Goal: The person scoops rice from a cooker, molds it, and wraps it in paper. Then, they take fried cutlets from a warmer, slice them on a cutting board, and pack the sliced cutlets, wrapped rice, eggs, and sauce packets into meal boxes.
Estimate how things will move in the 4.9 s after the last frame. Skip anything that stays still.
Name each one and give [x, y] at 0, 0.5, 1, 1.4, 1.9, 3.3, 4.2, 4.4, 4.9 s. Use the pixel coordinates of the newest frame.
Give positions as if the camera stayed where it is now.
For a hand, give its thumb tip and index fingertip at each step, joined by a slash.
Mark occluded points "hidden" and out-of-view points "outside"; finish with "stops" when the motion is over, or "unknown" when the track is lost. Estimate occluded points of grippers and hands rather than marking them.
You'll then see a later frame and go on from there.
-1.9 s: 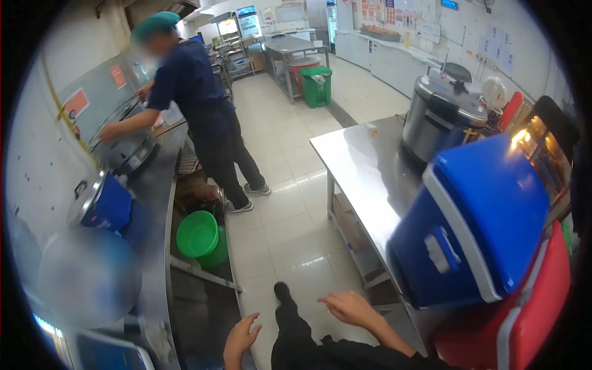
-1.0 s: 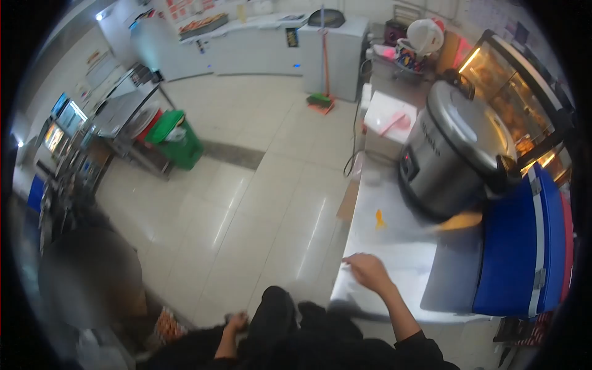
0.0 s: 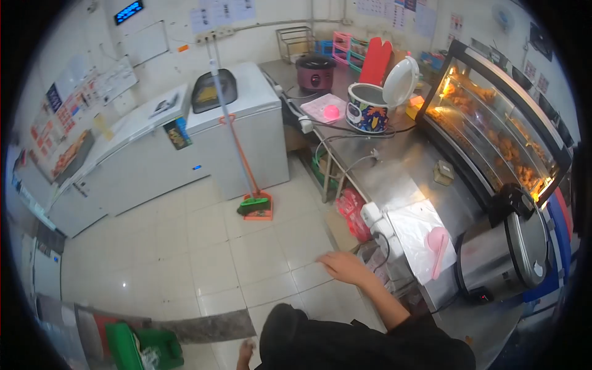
black rice cooker lid: [315, 63] [315, 63] [315, 63] [317, 63] [331, 49] [349, 51] stops
small pink bowl: [331, 112] [331, 112] [331, 112] [331, 112] [331, 112] [301, 90] [323, 79] [327, 69] [326, 78]
left hand: [249, 333]/[250, 331] [242, 226]/[241, 231] [299, 57]/[301, 59] [314, 54]/[313, 57] [338, 42]/[336, 42] [295, 71]/[293, 58] [303, 70]/[294, 64] stops
right hand: [327, 267]/[320, 262] [298, 167]/[294, 166] [323, 108]/[322, 107] [325, 98]/[325, 98] [323, 93]/[324, 93] [297, 61]/[300, 67] [316, 61]/[313, 56] [317, 58]/[319, 53] [314, 61]/[317, 58]

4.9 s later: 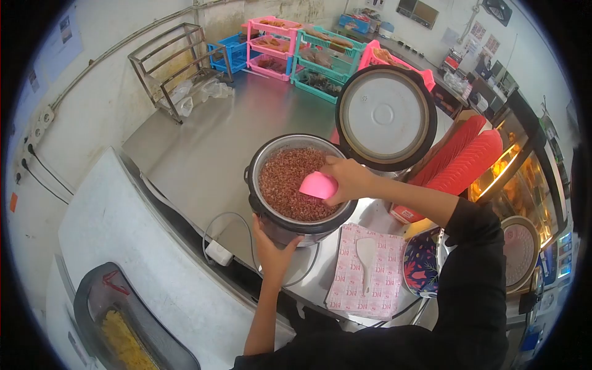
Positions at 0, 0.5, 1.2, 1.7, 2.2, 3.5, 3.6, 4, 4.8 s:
small pink bowl: [318, 186] [319, 195] [314, 198] [303, 166] [293, 154] [278, 170] [279, 171] [283, 162] [285, 157]
white rice paddle: [366, 258] [366, 258] [366, 258] [366, 258] [366, 258] [308, 167] [309, 172] [314, 158] [314, 154]
molded red rice portion: hidden hidden [315, 197] [307, 164] [309, 152] [297, 174] [298, 176] [307, 167] [300, 160]
left hand: [300, 239]/[254, 216] [299, 238]/[254, 216] [295, 239]/[255, 217] [272, 212]/[265, 189] [296, 152]/[316, 147] [286, 143]/[303, 157] [287, 143]/[303, 159] [286, 146]/[305, 153] [291, 143]/[312, 153]
right hand: [329, 201]/[325, 177] [325, 201]/[326, 191] [322, 189]/[322, 188] [324, 167]/[318, 172] [357, 204]/[349, 202] [334, 188]/[331, 198] [332, 194]/[332, 201] [348, 167]/[349, 177] [349, 159]/[348, 168]

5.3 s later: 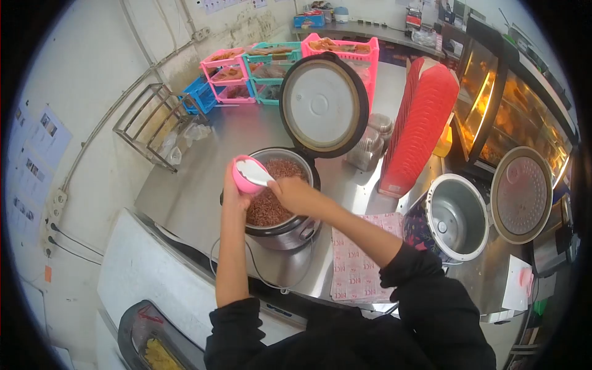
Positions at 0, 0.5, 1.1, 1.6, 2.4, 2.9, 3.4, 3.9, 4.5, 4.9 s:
black rice cooker lid: [323, 105] [323, 105] [323, 105] [323, 105] [323, 105] [297, 113] [270, 189] stops
small pink bowl: [249, 175] [250, 177] [242, 177] [231, 184] [213, 217] [205, 294] [207, 307] [317, 271] [382, 248] [367, 254]
white rice paddle: [256, 173] [257, 165] [248, 160] [243, 165] [302, 165] [302, 77] [265, 239] [339, 193] stops
molded red rice portion: [246, 173] [254, 174] [242, 173] [231, 178] [212, 210] [207, 294] [197, 307] [311, 277] [334, 269] [349, 263]
left hand: [230, 159]/[246, 158] [227, 166]/[250, 161] [218, 173]/[237, 163] [212, 182]/[223, 169] [189, 232]/[202, 207] [214, 321]/[199, 289] [205, 327]/[194, 303] [330, 295]/[299, 271] [360, 283]/[343, 252] [349, 287]/[336, 251]
right hand: [270, 183]/[280, 195] [272, 170]/[283, 180] [264, 162]/[278, 170] [260, 173]/[269, 181] [317, 184]/[329, 178] [316, 104]/[325, 83] [295, 252]/[293, 230] [354, 203]/[361, 194] [374, 256]/[382, 236] [355, 266]/[361, 244]

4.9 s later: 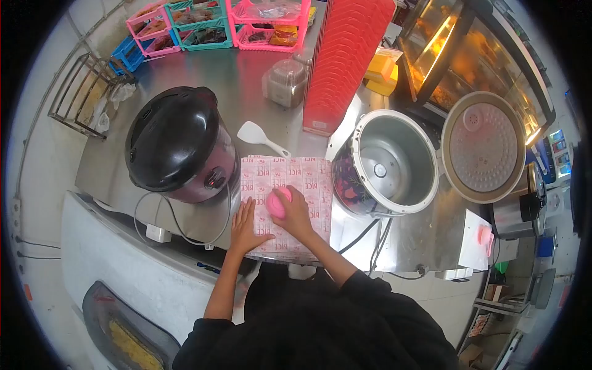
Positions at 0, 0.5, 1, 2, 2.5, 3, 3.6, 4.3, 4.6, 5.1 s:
small pink bowl: [279, 203] [328, 230] [350, 230] stops
pink printed rice wrapper: [286, 206] [286, 206] [284, 208] [285, 204] [284, 199] [283, 208] [282, 223] [284, 214] stops
molded red rice portion: [262, 213] [282, 204] [282, 204] [282, 204] [282, 204] [282, 204] hidden hidden hidden hidden
left hand: [272, 240]/[252, 200] [251, 249]/[258, 234] [252, 232]/[251, 228] [248, 211]/[243, 203] [288, 251]/[285, 222] [294, 247]/[284, 220] [268, 238]/[264, 219] [264, 216]/[261, 214] [274, 198]/[282, 192] [266, 221]/[266, 200]
right hand: [274, 216]/[277, 190] [321, 242]/[337, 217] [296, 245]/[294, 235] [323, 222]/[322, 223] [290, 179]/[296, 165] [288, 199]/[288, 192] [270, 237]/[276, 216] [299, 222]/[308, 209] [304, 212]/[302, 203] [294, 224]/[299, 203]

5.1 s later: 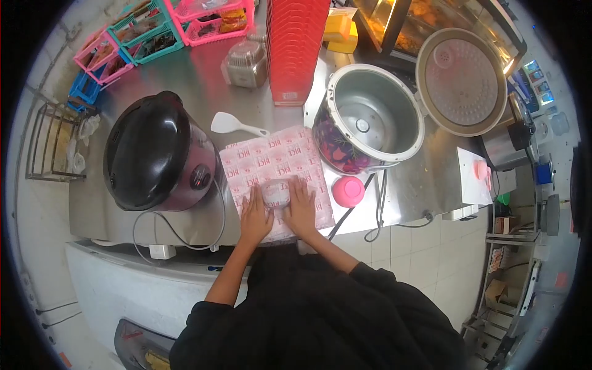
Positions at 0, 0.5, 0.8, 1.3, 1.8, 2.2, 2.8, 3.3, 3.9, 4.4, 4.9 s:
small pink bowl: [348, 191] [348, 191] [347, 191] [267, 199] [267, 199] [267, 199] [267, 199] hidden hidden hidden hidden
white rice paddle: [232, 124] [232, 124] [232, 124] [232, 124] [270, 138] hidden hidden hidden hidden hidden hidden
pink printed rice wrapper: [277, 193] [280, 205] [263, 218] [222, 233] [223, 219] [378, 243] [486, 274] [516, 265] [534, 200] [528, 151] [506, 88]
left hand: [262, 205]/[256, 183] [276, 204]/[278, 196] [262, 211]/[263, 205] [218, 233]/[219, 224] [216, 224]/[219, 213] [382, 251]/[379, 232] [490, 276]/[483, 267] [518, 263]/[512, 263] [527, 188]/[524, 187] [523, 148]/[521, 147] [494, 119]/[493, 122]
right hand: [290, 200]/[290, 177] [285, 206]/[285, 187] [338, 202]/[354, 180] [255, 181]/[251, 161] [291, 176]/[294, 160] [391, 251]/[381, 235] [488, 279]/[486, 272] [519, 267]/[517, 265] [535, 202]/[535, 198] [529, 152]/[527, 150] [507, 87]/[504, 85]

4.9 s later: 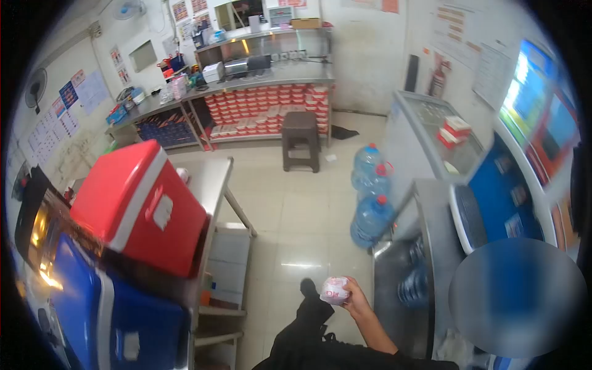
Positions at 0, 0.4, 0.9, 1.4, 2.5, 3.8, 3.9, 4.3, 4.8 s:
pink printed rice wrapper: [336, 290] [291, 122] [211, 67] [158, 91] hidden hidden hidden hidden [129, 111]
paper-wrapped rice ball: [182, 175] [182, 175] [182, 175] [161, 174] hidden hidden hidden hidden [130, 109]
orange meal box: hidden hidden hidden hidden hidden hidden hidden [139, 129] [131, 119]
left hand: [257, 364]/[257, 369] [267, 167]/[267, 165] [184, 172]/[185, 183] [158, 178]/[165, 189] [124, 148]/[119, 153] [140, 128]/[140, 128] [139, 128]/[139, 128] [127, 135]/[126, 138] [122, 126]/[122, 131]
right hand: [343, 286]/[341, 278] [313, 145]/[309, 147] [238, 96]/[237, 98] [176, 122]/[176, 124] [146, 141]/[145, 140] [150, 125]/[152, 126] [148, 125]/[150, 125] [140, 126]/[141, 128] [132, 114]/[131, 117]

